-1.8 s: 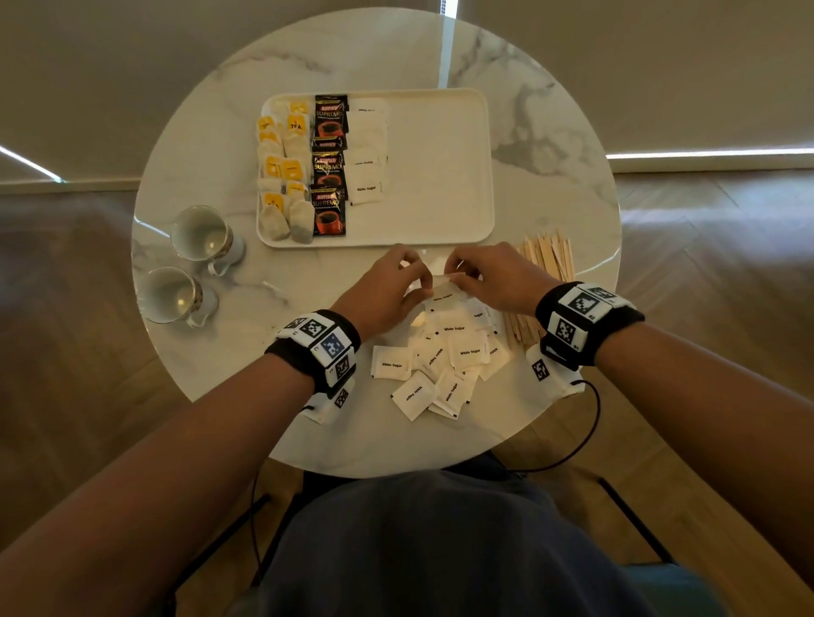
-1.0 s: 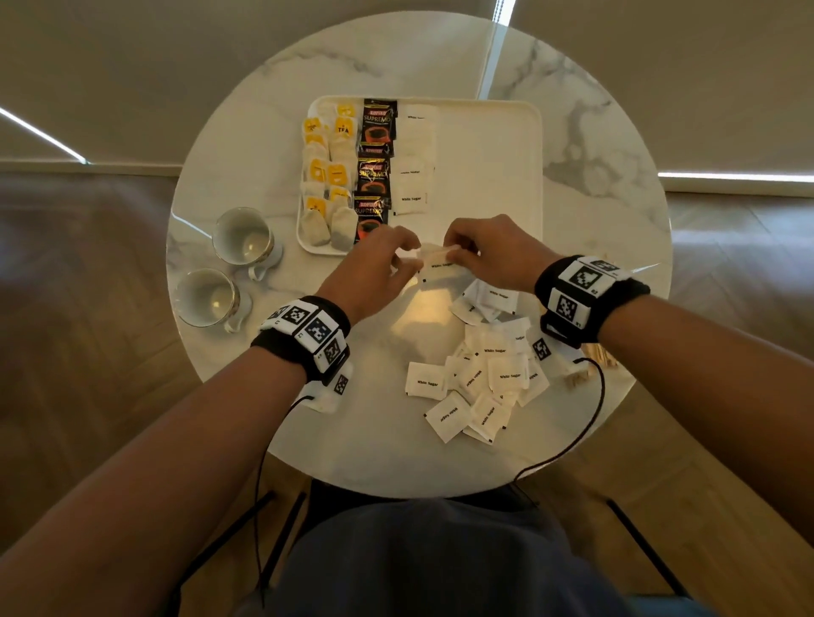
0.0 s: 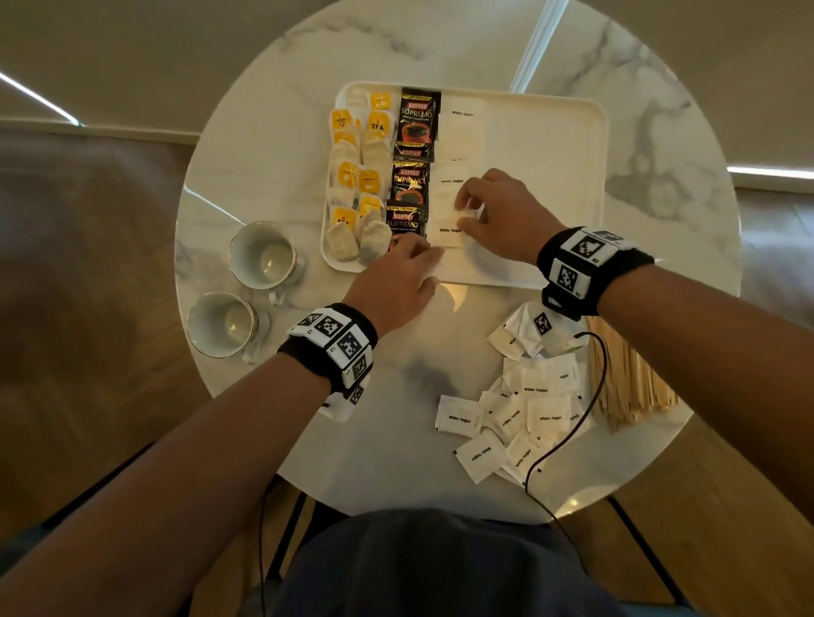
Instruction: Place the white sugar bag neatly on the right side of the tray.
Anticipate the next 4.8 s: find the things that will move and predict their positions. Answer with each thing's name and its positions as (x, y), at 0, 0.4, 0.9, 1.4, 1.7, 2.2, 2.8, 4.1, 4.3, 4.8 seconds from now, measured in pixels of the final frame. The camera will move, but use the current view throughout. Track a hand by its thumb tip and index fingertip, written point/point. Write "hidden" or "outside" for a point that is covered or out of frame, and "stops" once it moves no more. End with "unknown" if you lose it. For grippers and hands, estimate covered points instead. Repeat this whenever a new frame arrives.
white sugar packet: (459, 416) (459, 416) (457, 417) (461, 418) (452, 419) (464, 421) (496, 410) (481, 389) (470, 386) (455, 298)
left hand: (433, 280)/(439, 254) (451, 310)/(458, 302) (457, 434)/(454, 401) (450, 427)/(445, 406) (442, 409)/(434, 404) (455, 409)/(447, 412) (479, 446)/(466, 430) (462, 400)/(466, 391) (452, 381)/(458, 372) (436, 302)/(439, 290)
right hand: (460, 221)/(460, 206) (490, 242)/(486, 236) (502, 372)/(495, 374) (487, 415)/(480, 401) (490, 418)/(481, 405) (475, 418)/(470, 396) (511, 400)/(509, 403) (492, 395)/(494, 393) (493, 390)/(484, 381) (475, 293)/(472, 287)

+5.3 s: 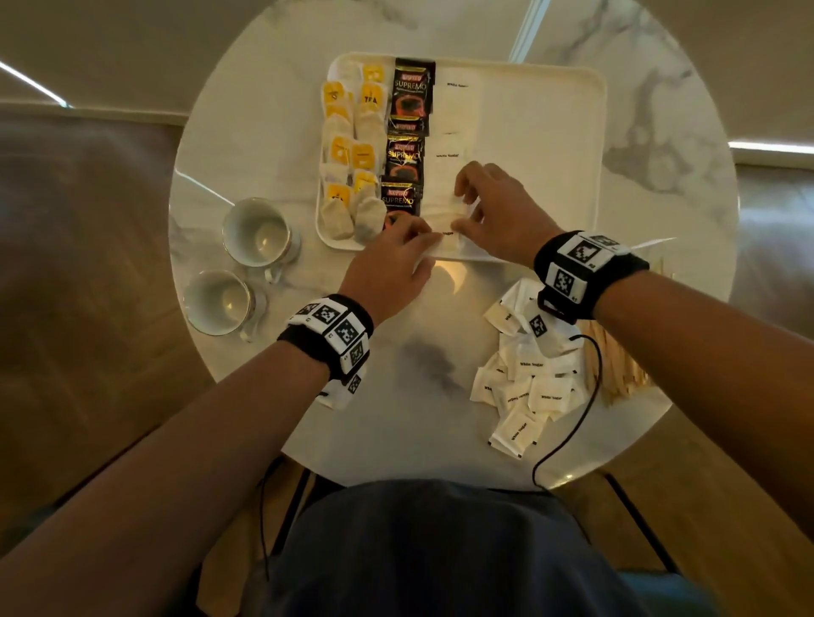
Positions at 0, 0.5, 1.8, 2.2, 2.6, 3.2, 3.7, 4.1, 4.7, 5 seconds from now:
white sugar packet: hidden hidden (542, 301) (540, 310) (543, 298) (563, 302) (572, 293) (514, 298) (498, 202) (501, 115)
left hand: (429, 260)/(436, 239) (435, 266)/(440, 251) (532, 315)/(543, 277) (529, 314)/(529, 304) (502, 315)/(506, 289) (513, 313)/(520, 281) (516, 305)/(507, 300) (503, 294)/(495, 290) (456, 243)/(453, 235) (451, 257)/(454, 253)
right hand: (453, 225)/(459, 198) (464, 231)/(466, 212) (564, 354)/(555, 348) (561, 330)/(566, 296) (564, 295)/(566, 298) (582, 301)/(584, 305) (591, 293)/(590, 296) (539, 297)/(537, 298) (520, 194)/(518, 193) (524, 96)/(523, 102)

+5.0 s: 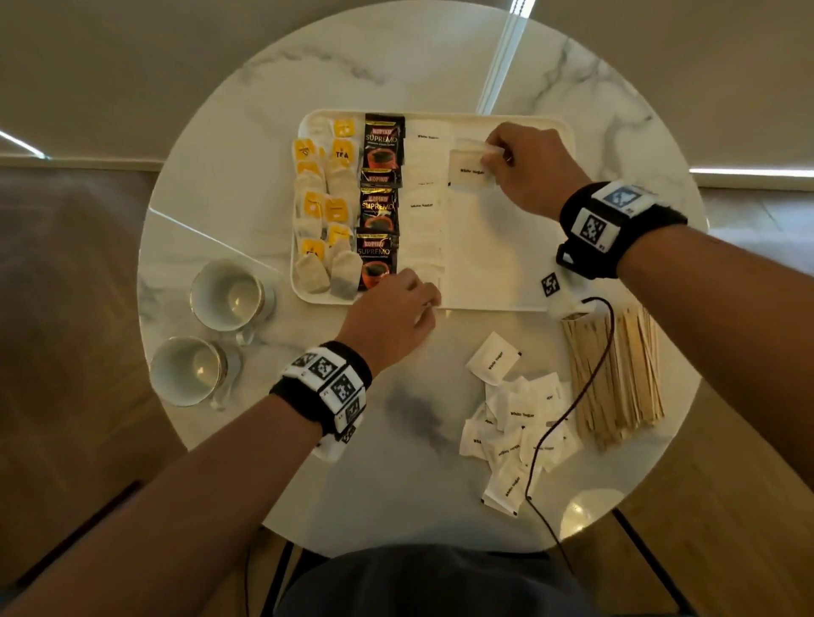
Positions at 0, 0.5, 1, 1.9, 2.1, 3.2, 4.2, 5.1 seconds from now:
white sugar packet: (472, 167) (467, 147) (472, 139) stops
white sugar packet: (493, 359) (493, 359) (493, 359) (505, 359) (509, 357) (554, 378) (495, 360) (471, 169)
left hand: (430, 308)/(433, 303) (429, 310)/(433, 304) (426, 314)/(432, 306) (495, 387)/(495, 365) (498, 379)/(492, 366) (519, 416)/(508, 398) (486, 352)/(482, 340) (435, 311)/(443, 306)
right hand: (493, 150)/(492, 154) (476, 142)/(488, 116) (474, 168)/(486, 139) (535, 393)/(531, 393) (536, 393)/(531, 376) (575, 380)/(570, 375) (513, 351)/(505, 345) (488, 150)/(489, 151)

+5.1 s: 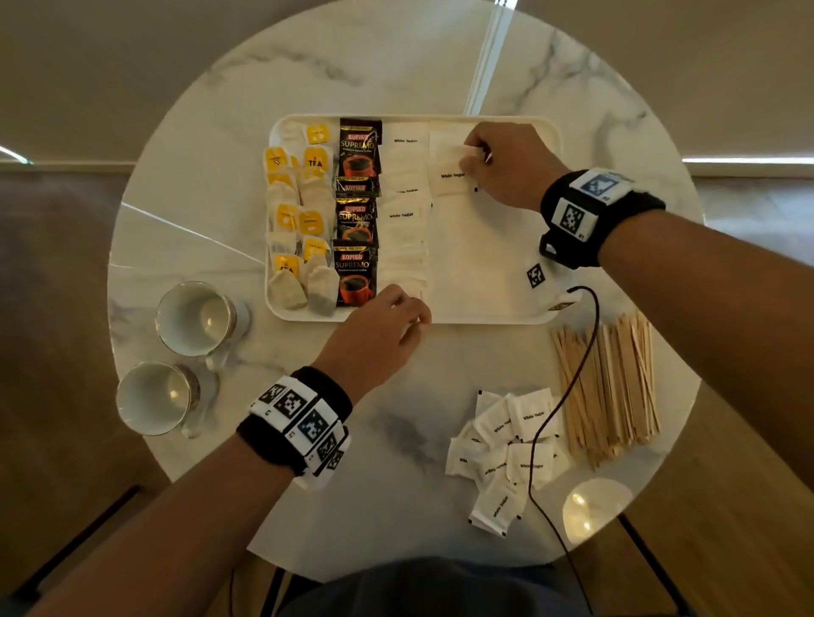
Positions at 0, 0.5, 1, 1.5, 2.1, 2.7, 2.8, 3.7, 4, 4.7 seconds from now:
white sugar packet: (533, 413) (533, 413) (533, 413) (518, 417) (499, 421) (502, 413) (499, 412) (465, 415) (458, 390) (449, 201)
left hand: (417, 326)/(425, 321) (418, 328)/(426, 321) (453, 396)/(457, 387) (489, 433)/(472, 419) (484, 430)/(476, 429) (450, 448)/(449, 442) (444, 443)/(445, 441) (448, 405)/(453, 393) (441, 381)/(447, 370) (405, 327)/(413, 318)
right hand: (470, 154)/(471, 154) (460, 192)/(466, 148) (501, 285)/(496, 277) (530, 429)/(519, 422) (510, 431)/(504, 408) (524, 416)/(520, 414) (521, 415)/(518, 413) (486, 416)/(480, 407) (471, 392)/(471, 388) (462, 192)/(460, 189)

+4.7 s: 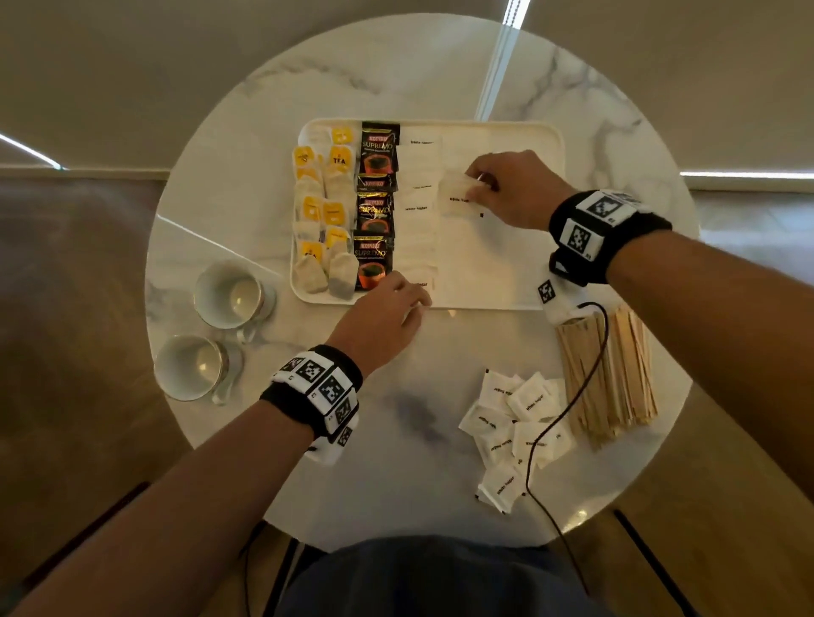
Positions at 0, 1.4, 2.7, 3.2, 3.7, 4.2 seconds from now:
white sugar packet: (534, 441) (534, 441) (531, 440) (538, 437) (545, 432) (550, 435)
left hand: (418, 310)/(426, 302) (497, 436)/(504, 414) (532, 458)/(515, 424) (526, 442)/(519, 429) (539, 408)/(518, 391) (527, 397)/(517, 398)
right hand: (473, 187)/(470, 185) (538, 384)/(528, 380) (550, 457)/(539, 420) (547, 459)/(541, 423) (557, 440)/(556, 435) (563, 438)/(560, 430)

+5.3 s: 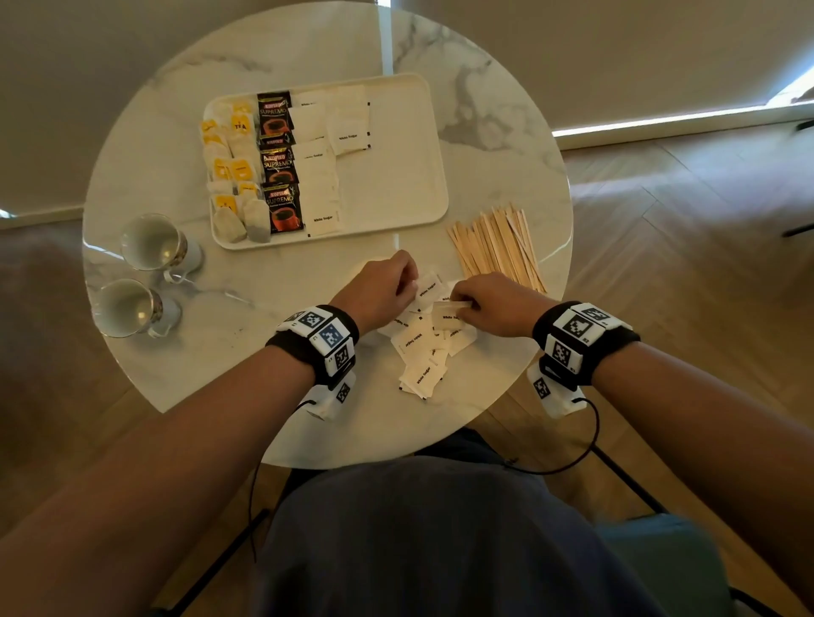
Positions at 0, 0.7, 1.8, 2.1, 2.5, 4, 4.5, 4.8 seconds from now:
white sugar packet: (449, 314) (391, 282) (350, 162) (343, 149) (339, 145) (350, 156) stops
left hand: (416, 285)/(412, 280) (376, 283)/(381, 282) (335, 220)/(331, 220) (333, 225)/(330, 225) (335, 229)/(334, 228) (405, 306)/(405, 297) (403, 310)/(400, 302) (407, 314)/(394, 310)
right hand: (459, 311)/(455, 309) (407, 278)/(406, 278) (369, 153)/(370, 155) (360, 139)/(359, 143) (349, 161)/(358, 130) (439, 312)/(433, 299) (435, 288)/(432, 289) (426, 288)/(426, 282)

